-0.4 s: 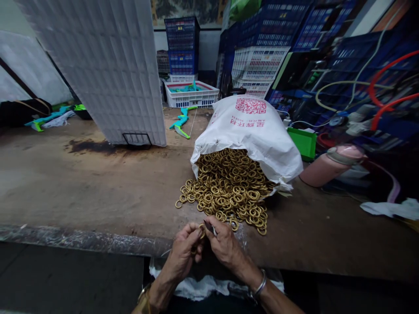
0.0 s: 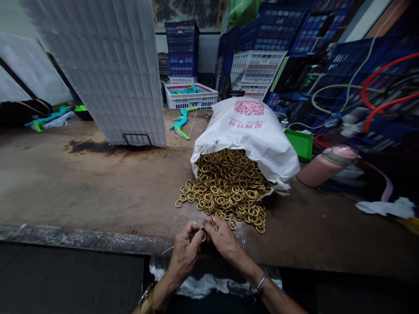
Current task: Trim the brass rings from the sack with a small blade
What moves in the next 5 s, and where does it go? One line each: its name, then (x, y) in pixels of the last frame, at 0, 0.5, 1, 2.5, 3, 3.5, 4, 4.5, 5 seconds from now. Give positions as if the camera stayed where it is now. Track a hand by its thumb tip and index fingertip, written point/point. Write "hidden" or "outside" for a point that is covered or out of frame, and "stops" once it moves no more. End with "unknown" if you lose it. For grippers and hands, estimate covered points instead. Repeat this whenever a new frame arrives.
small trimming blade: (214, 225) (216, 221) (209, 235) (206, 222) (212, 226) (213, 232) (207, 235) (176, 196) (170, 189)
brass ring: hidden hidden hidden (195, 225) (200, 230) (207, 231) (202, 234) hidden hidden
handful of brass rings: hidden hidden hidden (185, 247) (194, 254) (186, 255) (178, 257) (169, 259) (159, 248)
left hand: (204, 231)/(203, 235) (202, 230)/(200, 237) (203, 230)/(198, 236) (188, 223)/(190, 225) (202, 231)/(200, 240) (205, 230)/(202, 237) (202, 232)/(198, 242) (173, 230)/(176, 239) (162, 230)/(164, 234)
right hand: (204, 221)/(208, 232) (208, 223)/(207, 233) (216, 243)/(206, 239) (200, 220)/(200, 222) (203, 225)/(207, 230) (217, 236)/(209, 234) (216, 243)/(206, 241) (184, 201)/(181, 196) (175, 192)/(175, 190)

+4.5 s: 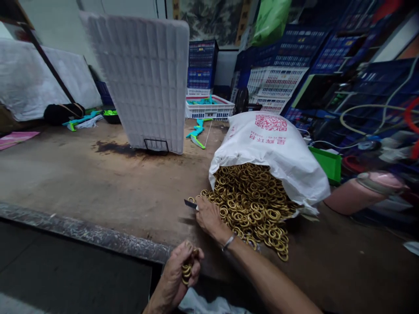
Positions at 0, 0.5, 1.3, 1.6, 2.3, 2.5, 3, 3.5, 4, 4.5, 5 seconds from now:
small trimming blade: (192, 205) (186, 196) (228, 246) (240, 254) (246, 253) (244, 251) (229, 260) (224, 237) (210, 228) (240, 245) (239, 249)
brass ring: hidden hidden (214, 248) (224, 252) (230, 252) (229, 252) (230, 252) hidden hidden hidden hidden
handful of brass rings: (187, 272) (176, 258) hidden hidden hidden hidden hidden (216, 285) (205, 271) hidden hidden
left hand: (191, 242)/(194, 252) (180, 239)/(181, 244) (210, 243)/(206, 250) (223, 251)/(219, 258) (232, 254)/(229, 262) (230, 253)/(227, 260) (233, 252)/(225, 261) (223, 256)/(227, 273) (211, 250)/(212, 255) (223, 243)/(221, 248) (227, 253)/(224, 264)
right hand: (200, 211)/(197, 206) (190, 201)/(190, 199) (218, 242)/(216, 247) (228, 249)/(227, 253) (234, 248)/(235, 256) (234, 246)/(233, 254) (241, 272)/(227, 260) (236, 247)/(227, 236) (224, 233)/(218, 227) (229, 243)/(230, 253) (228, 247)/(231, 254)

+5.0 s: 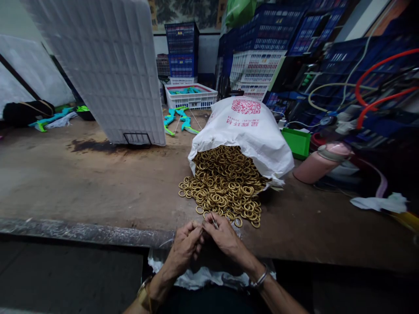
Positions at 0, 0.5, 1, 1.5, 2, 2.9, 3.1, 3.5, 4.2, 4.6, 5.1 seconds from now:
small trimming blade: (215, 223) (210, 233) (209, 223) (194, 216) (198, 213) (220, 217) (221, 219) (219, 227) (217, 225) (219, 215) (225, 221)
brass ring: (202, 227) (202, 233) (211, 252) hidden hidden hidden hidden hidden hidden hidden hidden
handful of brass rings: hidden hidden (193, 259) (188, 271) hidden hidden hidden hidden hidden hidden hidden
left hand: (203, 227)/(201, 237) (202, 227)/(198, 235) (207, 250)/(204, 260) (193, 254)/(192, 258) (197, 255)/(197, 260) (210, 226)/(210, 233) (210, 224)/(209, 236) (206, 221)/(206, 230) (207, 229)/(207, 238) (198, 223)/(200, 226) (203, 223)/(204, 224)
right hand: (204, 223)/(208, 229) (213, 236)/(206, 234) (219, 232)/(211, 225) (205, 218)/(201, 214) (207, 217)/(203, 213) (212, 220)/(214, 230) (211, 221)/(214, 228) (215, 226)/(213, 230) (224, 232)/(217, 225) (223, 219)/(223, 213) (217, 219)/(217, 221)

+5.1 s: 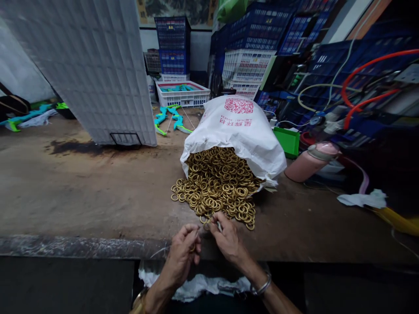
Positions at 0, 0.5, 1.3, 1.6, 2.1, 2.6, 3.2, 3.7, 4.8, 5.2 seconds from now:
small trimming blade: (219, 226) (214, 227) (212, 228) (212, 224) (208, 234) (216, 225) (211, 223) (212, 232) (206, 239) (204, 241)
brass ring: (206, 227) (202, 232) (200, 232) (200, 233) (200, 232) (202, 243) hidden hidden hidden hidden
brass ring: hidden hidden hidden hidden hidden hidden hidden (203, 234) (200, 239) (198, 242)
left hand: (197, 230)/(197, 230) (200, 230)/(199, 237) (201, 231)/(201, 235) (199, 231)/(200, 243) (198, 231)/(196, 239) (198, 242)/(198, 250) (192, 235)/(194, 238) (199, 233)/(199, 233) (201, 237)/(198, 245) (201, 241)/(197, 252)
right hand: (211, 224)/(212, 225) (204, 225)/(208, 233) (201, 227)/(202, 236) (201, 226)/(204, 241) (208, 236)/(203, 237) (227, 234)/(218, 227) (218, 228)/(216, 223) (208, 235)/(208, 235) (213, 246)/(204, 241) (216, 250)/(207, 241)

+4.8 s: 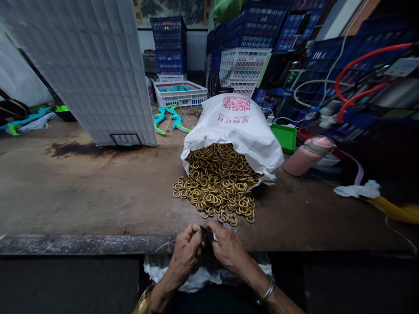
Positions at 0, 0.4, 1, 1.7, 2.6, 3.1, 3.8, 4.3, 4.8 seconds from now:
small trimming blade: (208, 233) (206, 235) (240, 218) (239, 219) (243, 220) (236, 224) (232, 232) (236, 224) (234, 222)
brass ring: hidden hidden hidden (232, 222) (225, 228) (220, 235) (219, 232) (220, 236) hidden
handful of brass rings: hidden hidden (194, 258) (198, 249) hidden hidden hidden hidden (206, 252)
left hand: (204, 229)/(201, 238) (204, 233)/(200, 244) (201, 234)/(203, 240) (205, 227)/(209, 237) (220, 228)/(217, 223) (223, 237)/(224, 243) (218, 231)/(216, 239) (217, 234)/(216, 243) (212, 232)/(211, 237)
right hand: (215, 239)/(207, 235) (218, 243)/(209, 235) (238, 218)/(237, 214) (233, 218)/(232, 220) (229, 227)/(224, 224) (222, 228)/(222, 233) (226, 230)/(221, 235) (241, 230)/(233, 222) (240, 227)/(235, 221)

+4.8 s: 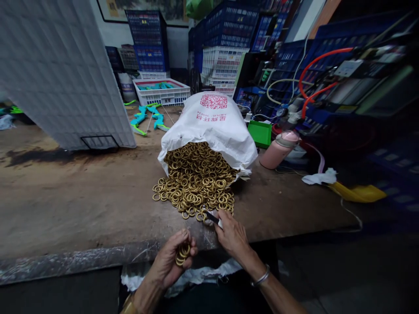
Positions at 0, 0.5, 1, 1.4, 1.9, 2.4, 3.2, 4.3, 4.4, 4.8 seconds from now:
small trimming blade: (214, 219) (204, 221) (206, 219) (208, 219) (204, 226) (196, 237) (202, 212) (203, 210) stops
brass ring: hidden (198, 224) (193, 232) (195, 233) (193, 234) (189, 233) hidden hidden hidden hidden
handful of brass rings: (183, 254) (175, 248) hidden hidden hidden hidden (175, 253) hidden hidden hidden
left hand: (189, 233)/(189, 237) (183, 228)/(183, 229) (192, 234)/(197, 227) (192, 235)/(196, 239) (191, 232)/(192, 243) (189, 231)/(188, 242) (181, 232)/(184, 231) (190, 215)/(190, 226) (189, 215)/(190, 225) (187, 217)/(188, 221)
right hand: (219, 224)/(215, 218) (204, 225)/(205, 222) (197, 232)/(201, 234) (196, 224)/(198, 232) (196, 225)/(196, 234) (206, 245)/(195, 237) (208, 216)/(204, 212) (193, 211)/(196, 217) stops

